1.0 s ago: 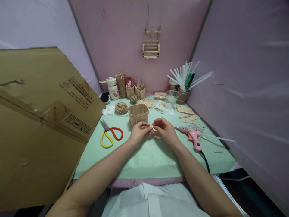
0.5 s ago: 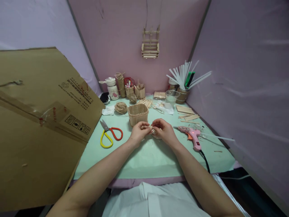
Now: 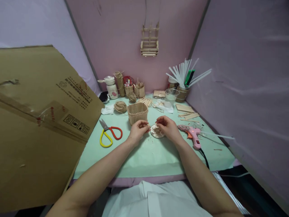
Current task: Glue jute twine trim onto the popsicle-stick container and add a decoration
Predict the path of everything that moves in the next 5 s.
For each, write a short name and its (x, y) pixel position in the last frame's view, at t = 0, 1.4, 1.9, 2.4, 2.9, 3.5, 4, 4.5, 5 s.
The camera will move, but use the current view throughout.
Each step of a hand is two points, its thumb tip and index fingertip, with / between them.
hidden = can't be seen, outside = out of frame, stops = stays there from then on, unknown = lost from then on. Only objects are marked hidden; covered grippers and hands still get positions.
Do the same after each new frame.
small wooden chip: hidden hidden (156, 129) (155, 125) (152, 124) stops
right hand: (157, 124)/(156, 121) (161, 131)/(158, 134) (161, 129)/(157, 132) (157, 125)/(155, 125) (151, 123)/(152, 125) (151, 124)/(151, 125) (152, 124)/(152, 127) stops

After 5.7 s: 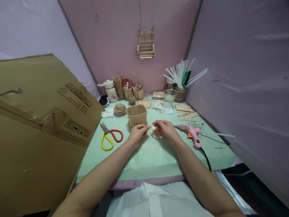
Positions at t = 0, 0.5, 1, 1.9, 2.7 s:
small wooden chip: (153, 124) (152, 125) (152, 127) (157, 143) hidden
right hand: (155, 121)/(153, 124) (152, 123)/(152, 126) (152, 126)/(153, 128) (159, 142)/(157, 145) (192, 136)/(194, 136)

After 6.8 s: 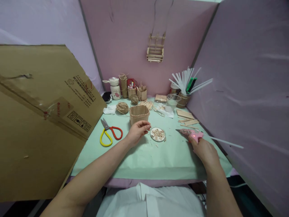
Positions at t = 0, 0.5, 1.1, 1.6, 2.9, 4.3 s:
small wooden decoration piece: (150, 125) (152, 129) (153, 129) (153, 130) stops
small wooden chip: hidden (159, 146) (157, 137) (156, 131) stops
left hand: (152, 126)/(149, 125) (154, 129)/(152, 128) (155, 130)/(153, 130) stops
right hand: (190, 136)/(193, 145) (163, 144)/(160, 146) (157, 136)/(156, 139) (156, 130)/(156, 133) stops

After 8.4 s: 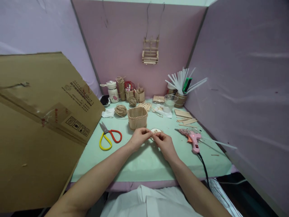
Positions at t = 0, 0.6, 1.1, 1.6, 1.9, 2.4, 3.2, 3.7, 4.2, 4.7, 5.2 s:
pink hot glue gun: (193, 137) (193, 137) (193, 137) (193, 137) (193, 137) (193, 137) (189, 133) (175, 138) (182, 143) (181, 144) (181, 147)
small wooden decoration piece: (152, 133) (151, 132) (150, 131) (151, 132) (151, 132) (144, 135) (139, 128) (143, 134) (149, 143) (150, 143) (151, 145)
small wooden chip: (153, 134) (154, 133) (153, 132) (153, 134) (153, 133) (145, 136) (140, 128) (144, 133) (150, 143) (151, 143) (152, 145)
left hand: (154, 133)/(152, 135) (153, 130)/(152, 133) (152, 130)/(150, 132) (154, 131)/(152, 133) (153, 131)/(151, 133) (144, 134)/(143, 136) (139, 127)/(138, 129) (140, 135)/(144, 134) (146, 144)/(150, 143) (147, 145)/(152, 145) (148, 146)/(152, 147)
right hand: (152, 134)/(152, 138) (154, 133)/(154, 137) (155, 131)/(152, 135) (154, 133)/(154, 138) (155, 132)/(154, 138) (195, 143)/(202, 151) (184, 140)/(187, 139) (170, 140)/(173, 151) (174, 145)/(177, 155) (173, 149)/(177, 156) (173, 151)/(182, 160)

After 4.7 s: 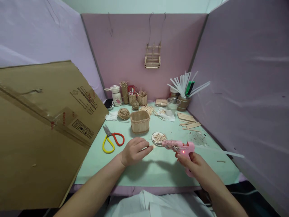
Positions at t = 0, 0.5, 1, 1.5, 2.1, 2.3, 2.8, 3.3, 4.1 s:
pink hot glue gun: (184, 149) (183, 151) (183, 151) (182, 151) (183, 151) (182, 152) (192, 141) (198, 144) (198, 147)
small wooden decoration piece: (153, 147) (154, 149) (154, 148) (154, 148) (154, 149) (155, 150) (154, 147) (150, 138) (147, 135)
small wooden chip: (154, 147) (155, 149) (155, 148) (155, 148) (155, 149) (156, 150) (155, 147) (150, 139) (148, 136)
left hand: (149, 149)/(154, 149) (150, 149)/(154, 151) (151, 149)/(153, 151) (152, 149)/(154, 151) (152, 149)/(154, 151) (153, 151)/(155, 152) (150, 148)/(153, 148) (148, 138)/(149, 138) (148, 134)/(146, 136)
right hand: (176, 153)/(180, 161) (175, 156)/(185, 165) (175, 157)/(184, 166) (175, 157)/(184, 165) (177, 157)/(184, 166) (178, 157)/(182, 165) (185, 145)/(189, 153) (195, 145)/(201, 154) (149, 136)/(150, 134)

